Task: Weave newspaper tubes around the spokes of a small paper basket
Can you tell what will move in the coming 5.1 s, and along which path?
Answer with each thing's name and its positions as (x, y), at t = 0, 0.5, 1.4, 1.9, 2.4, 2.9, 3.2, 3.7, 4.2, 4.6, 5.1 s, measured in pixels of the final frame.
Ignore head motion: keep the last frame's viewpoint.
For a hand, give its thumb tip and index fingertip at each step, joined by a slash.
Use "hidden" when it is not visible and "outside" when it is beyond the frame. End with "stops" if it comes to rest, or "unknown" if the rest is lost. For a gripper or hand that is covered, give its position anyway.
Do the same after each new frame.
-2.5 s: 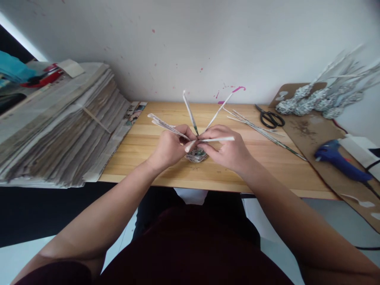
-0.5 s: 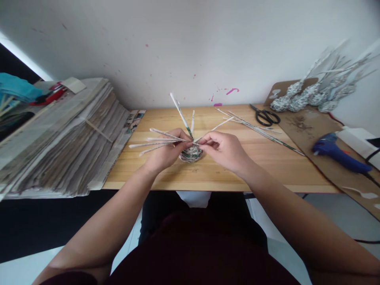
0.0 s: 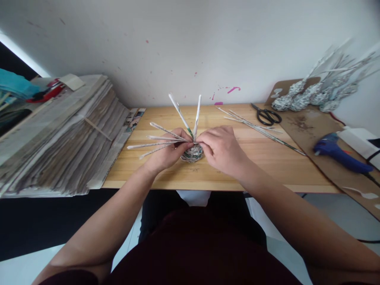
left hand: (194, 144)/(189, 145) (196, 146)/(192, 143) (201, 146)/(194, 138) (200, 147)/(193, 129) (196, 145)/(195, 144) (196, 144)/(193, 145) (198, 143)/(194, 145) (200, 144)/(195, 143) (193, 139)/(194, 136) (193, 131)/(186, 131) (193, 147)/(193, 139)
right hand: (202, 143)/(197, 147) (201, 140)/(198, 144) (202, 139)/(194, 140) (201, 141)/(198, 140) (202, 140)/(207, 141) (208, 138)/(206, 139) (206, 141)/(205, 140) (202, 141)/(196, 139) (204, 142)/(199, 144) (202, 145)/(195, 147) (201, 144)/(195, 147)

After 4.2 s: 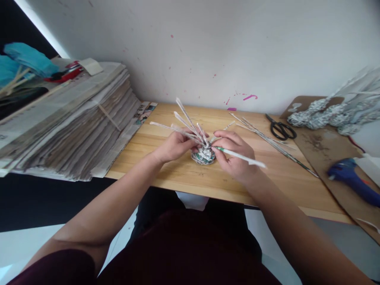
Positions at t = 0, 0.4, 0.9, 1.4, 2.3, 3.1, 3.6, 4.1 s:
left hand: (206, 143)/(206, 140) (206, 135)/(198, 133) (204, 151)/(205, 143) (205, 153)/(207, 151) (206, 149)/(202, 150) (202, 151)/(201, 149) (204, 150)/(205, 152) (203, 149)/(204, 151)
right hand: (216, 147)/(210, 149) (213, 151)/(205, 151) (212, 150)/(205, 151) (212, 150)/(208, 146) (209, 149)/(207, 147) (206, 145)/(206, 142) (204, 138)/(206, 134) (202, 140)/(204, 136)

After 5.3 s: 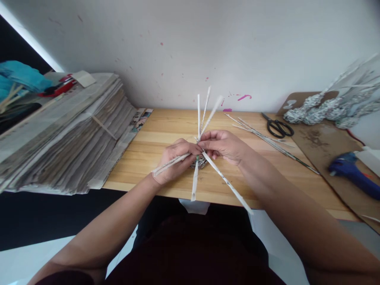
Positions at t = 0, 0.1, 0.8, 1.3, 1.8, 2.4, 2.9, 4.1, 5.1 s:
small woven newspaper basket with spokes: (199, 158) (199, 158) (199, 157) (196, 157) (194, 157) (194, 158) (192, 158) (192, 152) (194, 152)
left hand: (199, 154)/(200, 155) (199, 154)/(200, 156) (203, 158)/(202, 151) (194, 147)/(194, 140) (185, 148)/(178, 150) (195, 160)/(198, 149) (192, 151)/(192, 149) (191, 145)/(191, 144) (194, 148)/(191, 147)
right hand: (194, 146)/(200, 142) (194, 146)/(201, 142) (196, 143)/(205, 144) (199, 142)/(206, 142) (195, 143)/(203, 144) (194, 142)/(204, 145) (193, 146)/(202, 150) (197, 141)/(200, 146) (199, 143)/(197, 145)

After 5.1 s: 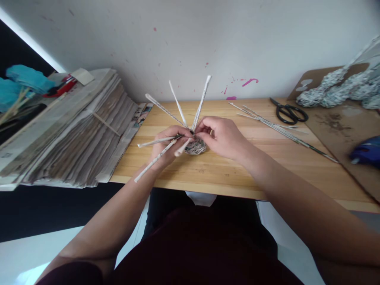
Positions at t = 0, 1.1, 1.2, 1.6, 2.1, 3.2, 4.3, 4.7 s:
left hand: (194, 139)/(191, 138) (195, 133)/(186, 134) (196, 133)/(186, 133) (195, 135)/(191, 132) (195, 134)/(189, 134) (174, 126)/(176, 140) (194, 135)/(191, 135) (198, 142)/(193, 133)

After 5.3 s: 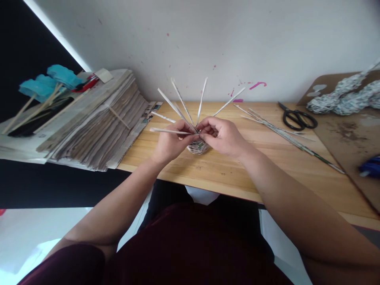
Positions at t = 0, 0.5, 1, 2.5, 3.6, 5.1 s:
small woven newspaper basket with spokes: (198, 142) (199, 143) (198, 143) (202, 141) (202, 141) (195, 124)
left hand: (201, 137)/(193, 135) (199, 136)/(194, 138) (196, 136)/(194, 138) (197, 134)/(197, 134) (199, 133)/(198, 134) (193, 117)/(188, 116)
right hand: (201, 136)/(198, 132) (198, 135)/(198, 134) (200, 139)/(199, 131) (201, 128)/(203, 127) (199, 135)/(203, 134) (266, 117)/(263, 120)

